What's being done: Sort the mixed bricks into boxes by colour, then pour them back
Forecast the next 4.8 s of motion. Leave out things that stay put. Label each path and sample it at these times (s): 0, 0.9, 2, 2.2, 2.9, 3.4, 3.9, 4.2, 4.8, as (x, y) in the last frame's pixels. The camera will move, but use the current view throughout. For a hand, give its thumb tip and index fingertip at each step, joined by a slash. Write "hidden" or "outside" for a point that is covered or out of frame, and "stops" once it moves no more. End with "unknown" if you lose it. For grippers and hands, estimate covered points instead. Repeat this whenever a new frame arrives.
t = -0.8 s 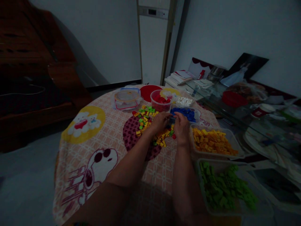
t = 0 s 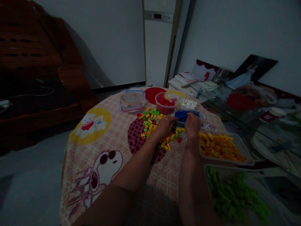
small blue brick: hidden (162, 125) (162, 125) (162, 126) (172, 117) hidden hidden hidden hidden
left hand: (172, 123)/(178, 120) (141, 111)/(143, 109) (145, 113)/(147, 112) (145, 113)/(147, 112) (145, 113)/(148, 112) (146, 113)/(148, 112) (146, 113)/(147, 112) (146, 113)/(148, 112) (138, 109)/(140, 108)
right hand: (190, 117)/(186, 114) (174, 128)/(172, 130) (164, 128)/(161, 127) (164, 129)/(162, 130) (175, 120)/(174, 120) (184, 117)/(181, 116) unknown

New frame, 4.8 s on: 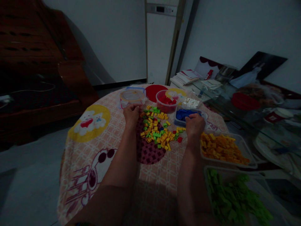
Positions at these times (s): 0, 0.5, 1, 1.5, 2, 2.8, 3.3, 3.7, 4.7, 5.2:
clear box of blue bricks: (188, 116) (188, 116) (188, 116) (188, 116) (188, 116) (188, 116) (188, 116) (194, 118) (206, 120) (206, 120)
right hand: (187, 118)/(188, 117) (185, 116)/(183, 115) (163, 128)/(161, 128) (163, 126)/(162, 127) (189, 116)/(189, 113) (165, 119)/(161, 118) (164, 118)/(166, 110) (168, 116)/(175, 110) (183, 127)/(180, 127) (175, 121)/(172, 117)

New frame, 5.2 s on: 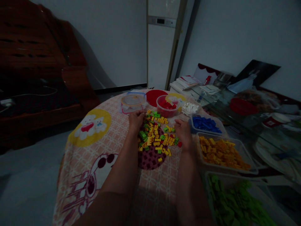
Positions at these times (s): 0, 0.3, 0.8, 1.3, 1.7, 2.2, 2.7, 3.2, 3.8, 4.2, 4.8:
left hand: (144, 114)/(146, 113) (144, 114)/(146, 113) (143, 114)/(146, 113) (143, 114)/(146, 113) (145, 115)/(147, 114) (142, 115)/(145, 114) (149, 120)/(150, 118) (140, 117)/(141, 117) (140, 117)/(141, 117) (143, 117)/(145, 118) (143, 117)/(144, 118)
right hand: (176, 125)/(172, 122) (177, 126)/(173, 123) (175, 131)/(172, 133) (172, 136)/(171, 136) (173, 121)/(171, 121) (166, 111)/(164, 110) (158, 118)/(157, 119) (152, 117)/(153, 116) (153, 118)/(153, 120) (171, 105)/(171, 105) (165, 118)/(164, 119)

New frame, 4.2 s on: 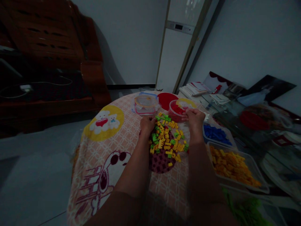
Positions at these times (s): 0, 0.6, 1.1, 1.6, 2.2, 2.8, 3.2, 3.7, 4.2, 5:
small red brick: hidden hidden hidden (166, 127) (188, 107) hidden hidden hidden hidden hidden
right hand: (185, 111)/(185, 111) (178, 123)/(176, 123) (165, 127)/(167, 128) (167, 130)/(167, 132) (190, 109)/(190, 107) (191, 145)/(188, 147) (193, 151)/(190, 150) (193, 151)/(192, 152) (186, 136)/(185, 138) (179, 132)/(176, 131)

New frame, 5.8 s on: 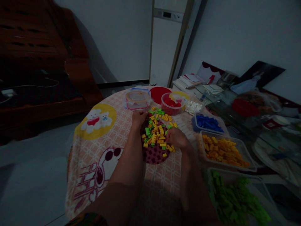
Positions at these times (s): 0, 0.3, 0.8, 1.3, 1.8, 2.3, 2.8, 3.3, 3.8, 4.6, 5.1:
pile of yellow and green bricks: (157, 130) (157, 130) (157, 130) (157, 130) (157, 130) (157, 130) (155, 131) (160, 137) (160, 136) (163, 146) (164, 151)
small red brick: hidden (169, 131) (180, 102) hidden hidden hidden hidden hidden hidden hidden hidden
right hand: (168, 142)/(168, 142) (168, 133)/(170, 132) (180, 99)/(180, 97) (152, 113)/(154, 116) (153, 115)/(154, 117) (173, 100)/(175, 97) (150, 113)/(150, 111) (165, 121)/(164, 123) (169, 118)/(169, 119) (170, 132)/(168, 134) (184, 138)/(180, 138)

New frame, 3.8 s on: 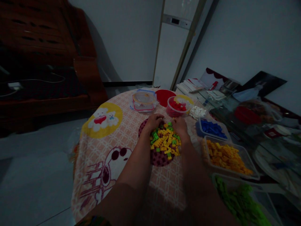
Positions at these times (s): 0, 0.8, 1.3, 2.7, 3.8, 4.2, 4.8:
pile of yellow and green bricks: (165, 139) (168, 149) (169, 154) (176, 160) (176, 160) (176, 160) (177, 162)
left hand: (161, 120)/(164, 118) (173, 134)/(176, 134) (156, 130)/(158, 128) (167, 138)/(166, 135) (166, 138)/(166, 137) (165, 140)/(166, 136) (177, 143)/(180, 138)
right hand: (174, 121)/(173, 123) (175, 135)/(173, 137) (188, 142)/(184, 142) (202, 155)/(200, 153) (189, 153)/(185, 153) (191, 161)/(185, 158) (191, 171)/(185, 163)

